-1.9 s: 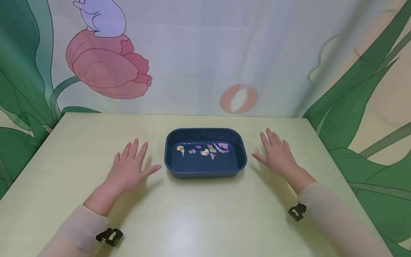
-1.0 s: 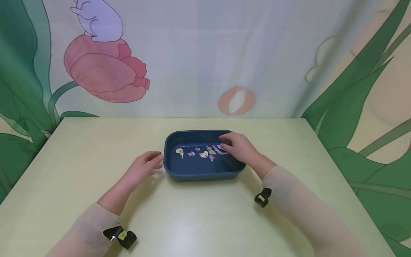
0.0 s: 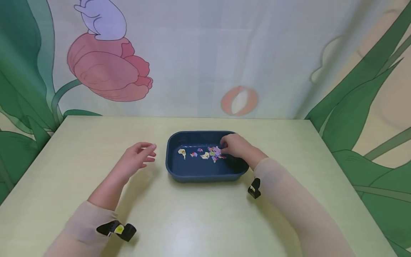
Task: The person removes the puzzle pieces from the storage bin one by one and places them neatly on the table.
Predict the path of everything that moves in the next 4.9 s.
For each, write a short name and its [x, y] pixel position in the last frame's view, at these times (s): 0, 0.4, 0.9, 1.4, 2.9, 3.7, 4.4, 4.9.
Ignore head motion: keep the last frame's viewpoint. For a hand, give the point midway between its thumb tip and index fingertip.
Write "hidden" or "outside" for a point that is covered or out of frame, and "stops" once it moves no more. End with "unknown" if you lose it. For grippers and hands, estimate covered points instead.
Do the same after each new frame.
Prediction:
purple triangular puzzle piece: [218, 152] [218, 151] [216, 150] [219, 147] [244, 141] [253, 144] [250, 147] [250, 147]
right hand: [219, 147] [214, 151] [213, 151] [217, 148] [240, 140] [248, 144] [245, 147] [245, 139]

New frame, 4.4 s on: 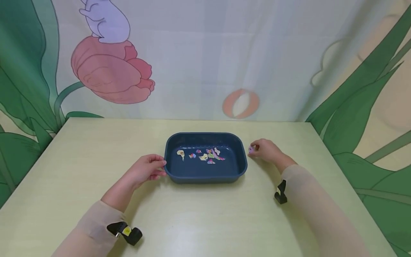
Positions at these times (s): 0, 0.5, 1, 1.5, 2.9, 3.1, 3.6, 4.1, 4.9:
small pink-purple puzzle piece: [217, 151] [217, 151] [217, 151] [217, 151] hidden [216, 152] [217, 153] [218, 151] [240, 146]
right hand: [246, 149] [246, 142] [228, 137] [215, 144] [213, 149] [214, 149] [216, 151] [218, 150] [238, 147]

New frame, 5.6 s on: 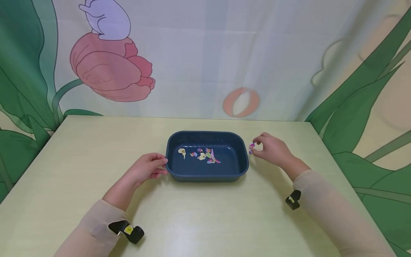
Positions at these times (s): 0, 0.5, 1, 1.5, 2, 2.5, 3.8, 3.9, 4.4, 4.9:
small pink-purple puzzle piece: [252, 146] [261, 149] stops
right hand: [249, 146] [257, 148] [257, 149] [257, 147] [249, 136] [226, 140] [214, 154] [213, 154] [212, 154] [210, 151]

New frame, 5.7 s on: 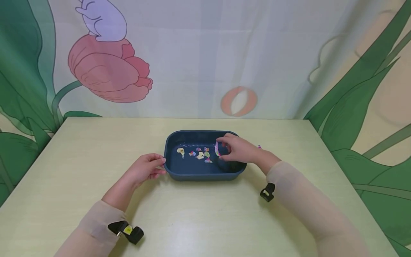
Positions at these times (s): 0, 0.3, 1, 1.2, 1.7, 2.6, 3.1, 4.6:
long curved purple puzzle piece: [217, 149] [222, 149] [232, 147] [233, 146] [239, 145] [258, 148] [264, 149] [268, 149]
right hand: [217, 148] [222, 147] [231, 146] [232, 146] [238, 146] [254, 148] [260, 149] [264, 148]

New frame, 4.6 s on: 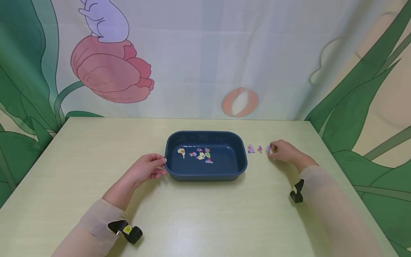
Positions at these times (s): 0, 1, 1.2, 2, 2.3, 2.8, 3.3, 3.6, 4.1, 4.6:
small green puzzle piece: [208, 155] [208, 155] [208, 155] [208, 155] [208, 155] [207, 155] [208, 155] [206, 152] [217, 150] [235, 149]
right hand: [264, 149] [245, 137] [238, 137] [210, 145] [207, 152] [208, 155] [207, 155] [206, 152] [216, 150] [231, 149]

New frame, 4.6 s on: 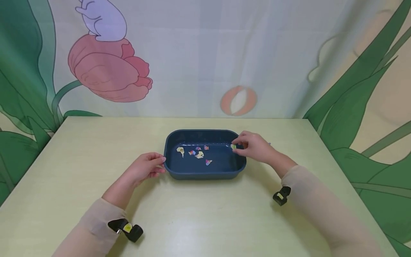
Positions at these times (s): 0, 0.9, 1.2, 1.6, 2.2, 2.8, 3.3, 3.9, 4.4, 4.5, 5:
small green puzzle piece: [234, 147] [261, 144] [267, 144] [276, 147] stops
right hand: [230, 147] [257, 143] [262, 144] [269, 146] [272, 148] [270, 149] [270, 138] [237, 138] [214, 144] [211, 145] [206, 158]

